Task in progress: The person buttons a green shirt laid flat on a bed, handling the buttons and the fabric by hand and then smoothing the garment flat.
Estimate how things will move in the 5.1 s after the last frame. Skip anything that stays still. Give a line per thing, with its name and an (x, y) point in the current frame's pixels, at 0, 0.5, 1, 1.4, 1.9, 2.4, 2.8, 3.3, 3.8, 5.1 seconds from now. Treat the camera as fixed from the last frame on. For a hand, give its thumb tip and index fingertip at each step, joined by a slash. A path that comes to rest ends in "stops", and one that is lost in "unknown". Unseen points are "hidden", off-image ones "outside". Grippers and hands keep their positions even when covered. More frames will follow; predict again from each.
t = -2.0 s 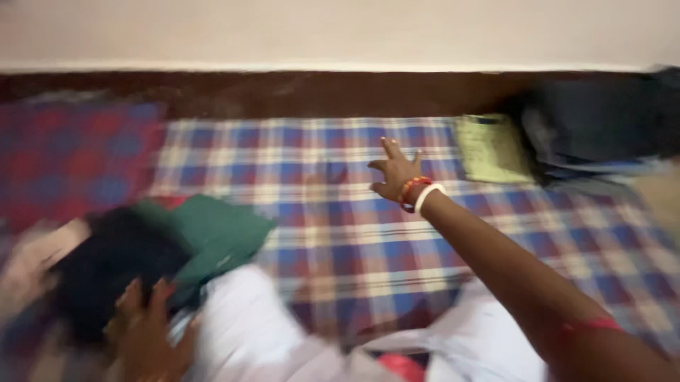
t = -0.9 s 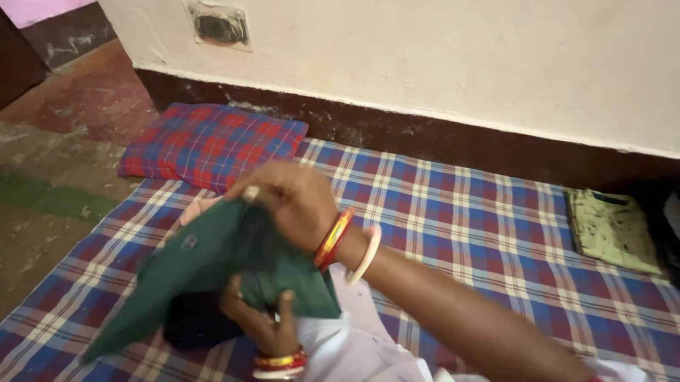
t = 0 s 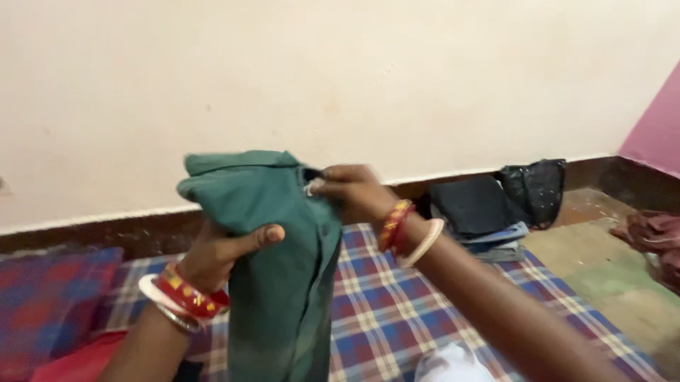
green button-up shirt: (282, 260) (308, 240) (314, 241) (322, 246) (317, 242) (322, 238) (325, 260) (305, 258) (329, 248) (323, 320)
left hand: (275, 231)/(275, 194) (302, 185)/(322, 158) (281, 143)/(272, 134) (285, 109)/(298, 109) (284, 103)/(294, 118) (251, 89)/(251, 107) (219, 210)/(203, 203) (158, 183)/(149, 191) (134, 173)/(161, 204) outside
right hand: (317, 179)/(312, 182) (339, 186)/(320, 162) (379, 134)/(382, 122) (368, 173)/(342, 132) (364, 203)/(327, 146) (397, 184)/(396, 174) (449, 153)/(438, 139) (460, 154)/(459, 147) (513, 119)/(490, 129) outside/(392, 359)

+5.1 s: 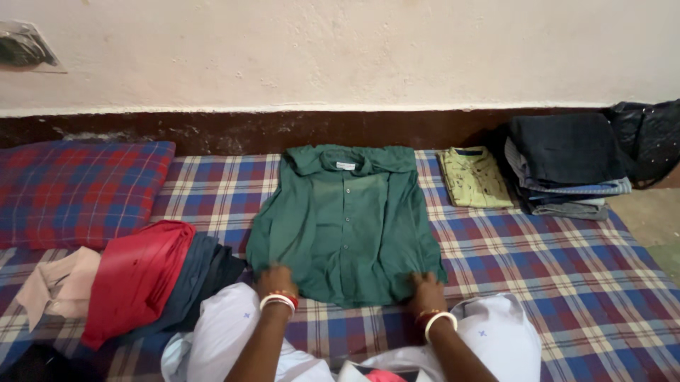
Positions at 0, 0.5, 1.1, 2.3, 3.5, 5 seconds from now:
left hand: (289, 282)/(287, 272) (327, 284)/(324, 259) (322, 291)/(320, 290) (336, 258)/(332, 259) (333, 257)/(331, 257) (322, 300)/(324, 295)
right hand: (416, 296)/(409, 274) (401, 290)/(398, 266) (389, 292)/(382, 279) (342, 248)/(339, 243) (338, 252)/(340, 252) (346, 295)/(348, 290)

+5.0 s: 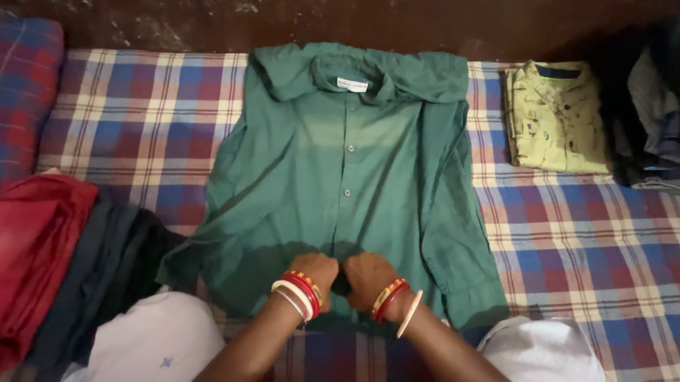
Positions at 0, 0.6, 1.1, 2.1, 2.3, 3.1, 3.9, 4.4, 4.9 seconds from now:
green button-up shirt: (345, 193) (343, 218) (339, 224) (342, 222) (342, 218) (338, 238) stops
left hand: (317, 298)/(321, 288) (336, 233)/(334, 241) (339, 232)/(334, 237) (337, 254)/(331, 242) (327, 270)/(330, 250) (338, 235)/(333, 235) (335, 233)/(334, 235) (335, 232)/(333, 233) (330, 271)/(325, 250)
right hand: (355, 296)/(357, 286) (351, 230)/(349, 226) (347, 237)/(349, 238) (345, 260)/(354, 242) (348, 275)/(358, 253) (347, 231)/(346, 226) (346, 231)/(347, 230) (346, 233)/(343, 231) (351, 270)/(354, 245)

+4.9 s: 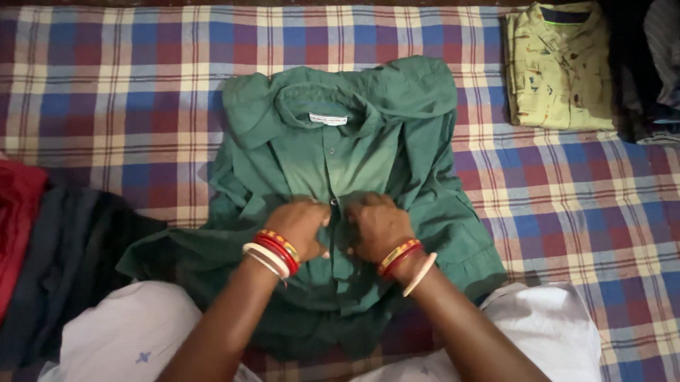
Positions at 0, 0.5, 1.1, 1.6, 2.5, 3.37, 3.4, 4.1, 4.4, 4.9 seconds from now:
green button-up shirt: (335, 207) (332, 235) (327, 202) (323, 203) (327, 202) (327, 213) (327, 216) (326, 221) (327, 219) (326, 215)
left hand: (326, 244)/(320, 221) (326, 290)/(318, 289) (295, 156)/(280, 118) (323, 208)/(315, 208) (325, 206)/(325, 207) (317, 262)/(314, 255) (317, 267)/(313, 259) (325, 204)/(318, 205) (325, 199)/(322, 199) (323, 198)/(320, 198)
right hand: (349, 242)/(351, 216) (348, 291)/(346, 285) (379, 168)/(382, 133) (333, 208)/(331, 202) (335, 206)/(334, 203) (361, 234)/(369, 229) (363, 241)/(370, 236) (335, 201)/(334, 198) (338, 195)/(340, 194) (334, 201)/(331, 195)

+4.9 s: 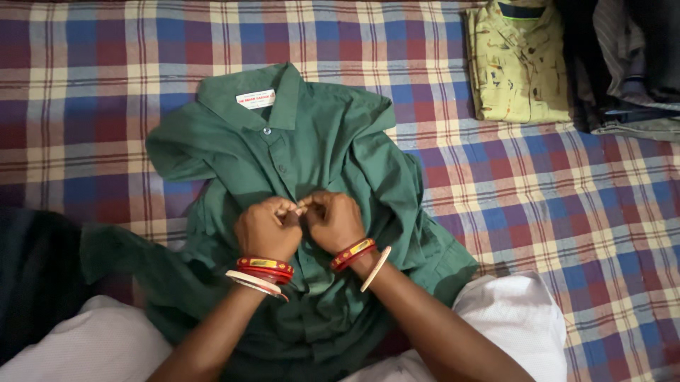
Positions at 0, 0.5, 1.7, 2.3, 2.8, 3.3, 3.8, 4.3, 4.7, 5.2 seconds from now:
green button-up shirt: (300, 225) (297, 232) (301, 227) (300, 228) (301, 229) (298, 232) (301, 237) (297, 246) (294, 244) (302, 237)
left hand: (295, 208)/(293, 208) (268, 186)/(258, 182) (298, 193)/(297, 193) (300, 191)/(300, 192) (300, 201)/(300, 195) (277, 185)/(268, 169) (273, 188)/(264, 168) (282, 182)/(274, 180) (297, 183)/(294, 184) (295, 189)/(296, 187)
right hand: (306, 210)/(303, 204) (313, 218)/(305, 205) (311, 188)/(312, 188) (309, 194)/(315, 194) (311, 194)/(307, 198) (299, 208)/(304, 192) (298, 232)/(287, 197) (306, 229)/(298, 225) (302, 195)/(307, 189) (310, 185)/(314, 181)

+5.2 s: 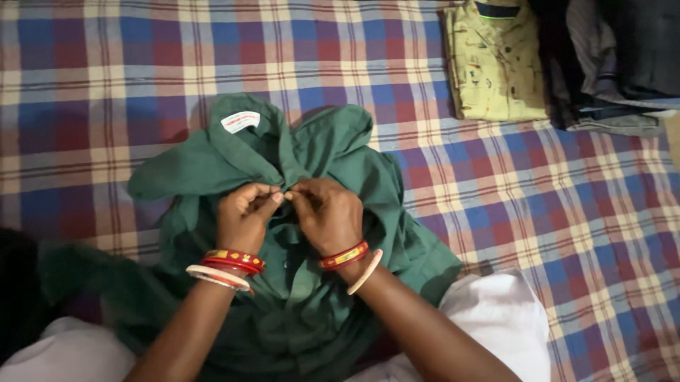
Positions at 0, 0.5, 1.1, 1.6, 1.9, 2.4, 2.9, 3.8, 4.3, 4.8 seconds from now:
green button-up shirt: (287, 246) (291, 242) (289, 243) (290, 245) (292, 244) (291, 250) (300, 300) outside outside outside
left hand: (279, 196)/(279, 194) (283, 197)/(281, 193) (286, 198)/(281, 188) (266, 186)/(268, 167) (268, 184)/(266, 180) (274, 190)/(269, 183) (280, 222)/(273, 221) (274, 343)/(279, 333) (279, 358)/(285, 346) (290, 341)/(299, 329)
right hand: (293, 193)/(297, 188) (298, 193)/(295, 200) (298, 192)/(303, 202) (306, 192)/(315, 198) (302, 199)/(314, 204) (300, 212)/(310, 215) (313, 259)/(324, 255) (311, 329)/(310, 331) (309, 357)/(304, 349) (309, 364)/(312, 352)

